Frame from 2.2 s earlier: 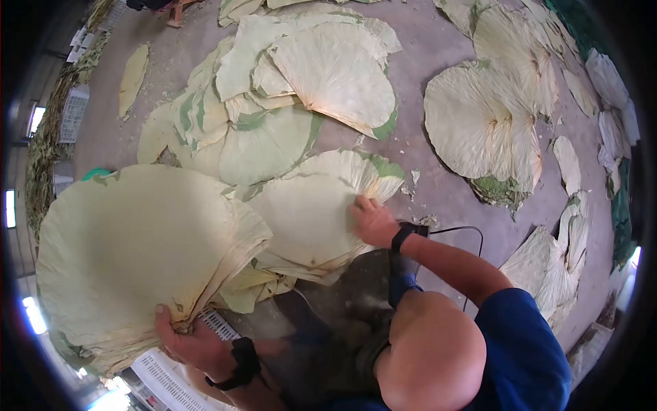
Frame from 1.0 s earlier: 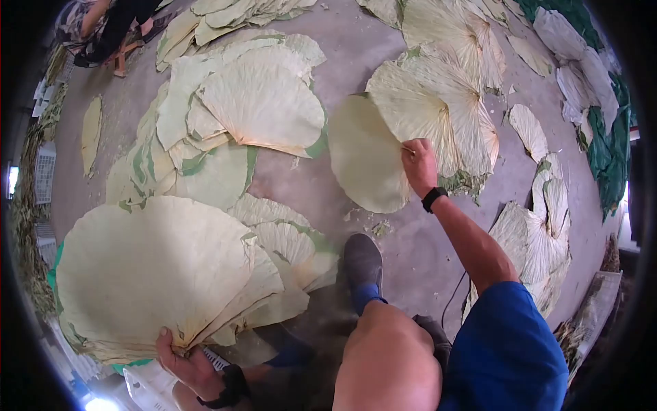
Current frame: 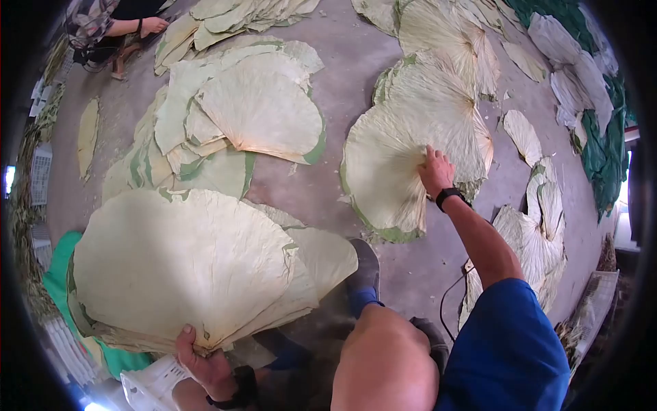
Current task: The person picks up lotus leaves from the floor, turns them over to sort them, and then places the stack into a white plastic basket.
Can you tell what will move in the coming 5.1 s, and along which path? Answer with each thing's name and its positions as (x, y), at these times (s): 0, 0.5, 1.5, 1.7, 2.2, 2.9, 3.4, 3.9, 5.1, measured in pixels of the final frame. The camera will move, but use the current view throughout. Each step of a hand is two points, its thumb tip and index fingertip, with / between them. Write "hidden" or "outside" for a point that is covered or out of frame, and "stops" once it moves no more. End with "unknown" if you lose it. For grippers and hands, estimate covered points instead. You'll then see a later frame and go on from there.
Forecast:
stack of dried lotus leaves: (185, 267) (175, 259) (179, 262) (163, 266) (124, 380) outside outside outside outside
folded lotus leaf: (385, 170) (211, 219) (166, 276) (138, 296) hidden hidden hidden hidden hidden
left hand: (186, 330)/(181, 316) (197, 321)/(193, 312) (185, 330)/(184, 307) (175, 346)/(175, 321) outside/(161, 402) outside unknown
right hand: (423, 167)/(428, 148) (290, 279)/(262, 259) (238, 349)/(205, 326) (235, 373)/(200, 355) unknown

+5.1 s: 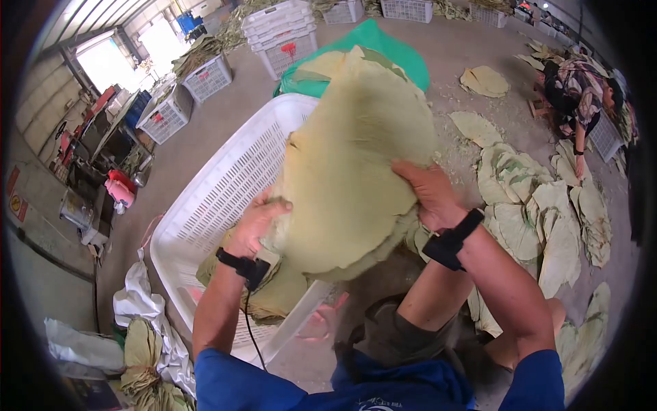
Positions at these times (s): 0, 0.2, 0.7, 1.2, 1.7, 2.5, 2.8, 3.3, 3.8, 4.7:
stack of dried lotus leaves: (354, 170) (312, 153) (292, 204) (283, 207) (283, 210) hidden hidden hidden hidden hidden
left hand: (291, 208)/(294, 189) (263, 190)/(267, 174) (261, 216)/(262, 213) (252, 211)/(251, 212) (270, 181)/(265, 169) (561, 217)/(563, 203) (573, 238)/(576, 223) (566, 253)/(570, 243) (566, 253)/(569, 242) (553, 265)/(554, 258)
right hand: (396, 163)/(391, 155) (335, 220)/(340, 203) (324, 294)/(315, 262) (325, 288)/(316, 260) (328, 285)/(323, 263) (566, 347)/(571, 340) (551, 374)/(551, 368) unknown

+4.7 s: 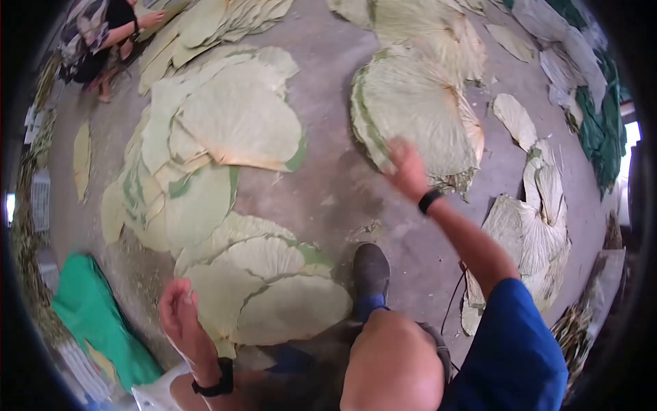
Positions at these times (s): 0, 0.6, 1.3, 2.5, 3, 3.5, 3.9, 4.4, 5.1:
stack of dried lotus leaves: (411, 113) (353, 178) (238, 234) (216, 225) (219, 222) (221, 236) (239, 231) (230, 227) (228, 228)
folded lotus leaf: hidden (411, 109) (411, 109) (358, 157) (255, 204) (189, 260) (252, 225) (247, 216) hidden
lotus leaf with torn edge: hidden hidden hidden hidden (357, 156) (357, 156) (357, 156) (357, 143) (246, 219)
left hand: (186, 298)/(178, 283) (239, 285)/(232, 267) (262, 291)/(262, 270) (252, 290)/(243, 289) (253, 277)/(245, 268) (211, 275)/(232, 255) (242, 280)/(238, 263) (239, 278)/(229, 263) (224, 276)/(230, 258)
right hand: (385, 169)/(384, 145) (385, 175)/(383, 164) (293, 306)/(280, 302) (392, 175)/(398, 159) (281, 285)/(265, 269) (267, 300)/(247, 282) (345, 197)/(351, 179) (394, 163)/(396, 153) (266, 293)/(247, 282)

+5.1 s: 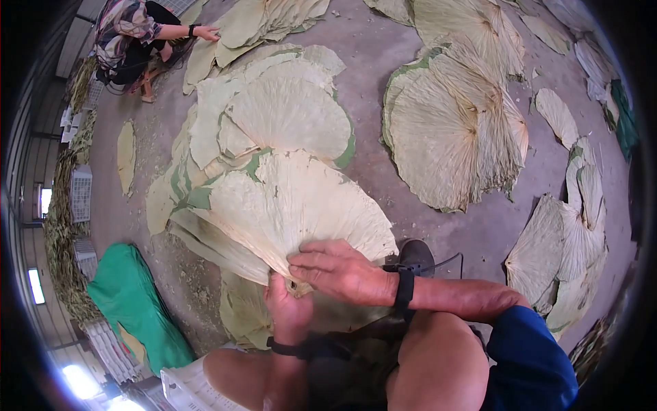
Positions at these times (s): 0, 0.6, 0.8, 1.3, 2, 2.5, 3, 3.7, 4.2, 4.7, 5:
stack of dried lotus leaves: (282, 218) (291, 213) (293, 216) (288, 227) (277, 233) (251, 211) (256, 227) (285, 224) (289, 226) (209, 230) (182, 241)
lotus leaf with torn edge: (298, 211) (303, 207) (302, 215) (294, 225) (291, 233) (264, 248) (275, 232) (292, 225) (294, 226) (213, 231) (184, 242)
folded lotus leaf: (433, 139) (433, 139) (433, 139) (433, 139) (433, 139) (433, 139) (433, 139) (427, 162) (427, 167) (354, 188) (351, 255)
left hand: (273, 265)/(281, 248) (271, 268)/(290, 255) (279, 269)/(287, 258) (267, 282)/(260, 260) (285, 287)/(261, 266) (264, 273)/(261, 263) (290, 292)/(279, 279) (268, 272)/(269, 259) (267, 271)/(271, 258) (236, 286)/(214, 271) (219, 305)/(190, 291)
right hand: (314, 283)/(297, 271) (313, 293)/(293, 282) (332, 261)/(318, 249) (361, 200)/(356, 174) (327, 197)/(312, 172) (344, 281)/(342, 270) (337, 325)/(341, 314) (434, 201)/(430, 190) (465, 172)/(470, 152) (384, 237)/(377, 226) (429, 172)/(428, 156)

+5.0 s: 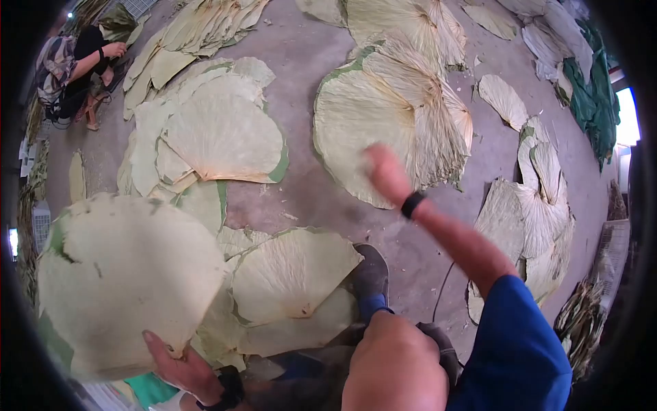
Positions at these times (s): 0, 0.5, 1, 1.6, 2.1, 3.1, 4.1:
stack of dried lotus leaves: (128, 279) (208, 250) (198, 249) (197, 260) (213, 251) (228, 250) (216, 244)
lotus leaf with torn edge: (131, 279) (216, 247) hidden hidden hidden hidden hidden
folded lotus leaf: (359, 123) (346, 140) (178, 246) (168, 268) (167, 268) (233, 246) hidden
folded lotus leaf: hidden hidden (391, 118) (391, 118) (391, 118) (350, 186) (213, 238)
left hand: (175, 339)/(145, 328) (198, 302)/(208, 289) (210, 299)/(212, 287) (197, 303)/(199, 285) (228, 302)/(228, 296) (221, 301)/(226, 299) (223, 305)/(222, 286)
right hand: (365, 176)/(362, 159) (400, 128)/(399, 116) (256, 311)/(231, 302) (240, 320)/(214, 308) (288, 248)/(280, 226) (385, 162)/(384, 152) (257, 309)/(226, 289)

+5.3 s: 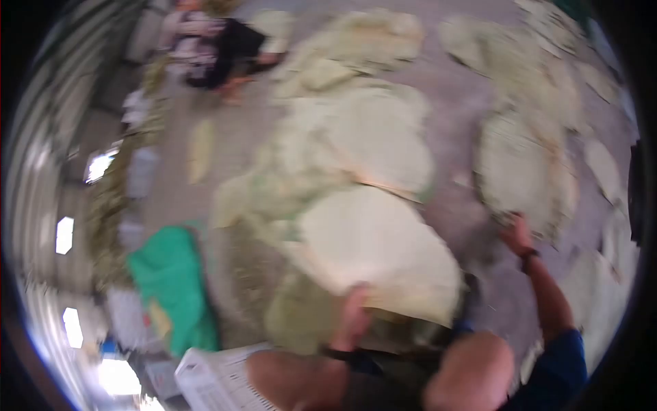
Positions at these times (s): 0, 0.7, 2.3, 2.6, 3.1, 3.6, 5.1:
stack of dried lotus leaves: (375, 247) (381, 251) (299, 244) (261, 256) (378, 246) (377, 246) (356, 247)
folded lotus leaf: (375, 242) (389, 245) (311, 241) (272, 255) (384, 242) (386, 242) hidden
folded lotus leaf: (515, 170) (488, 201) (383, 123) stops
folded lotus leaf: hidden (539, 153) (469, 184) (402, 273) (459, 273) (459, 273) hidden
folded lotus leaf: hidden hidden (510, 188) (510, 188) (510, 188) (505, 204) (362, 239)
left hand: (370, 296)/(372, 290) (359, 283)/(357, 275) (281, 283)/(284, 277) (248, 299)/(249, 288) (353, 283)/(354, 277) (352, 281)/(355, 278) (329, 281)/(340, 267)
right hand: (502, 233)/(507, 216) (526, 210)/(530, 197) (484, 212)/(482, 204) (407, 301)/(400, 290) (493, 251)/(494, 236) (523, 223)/(531, 212) (365, 304)/(354, 289)

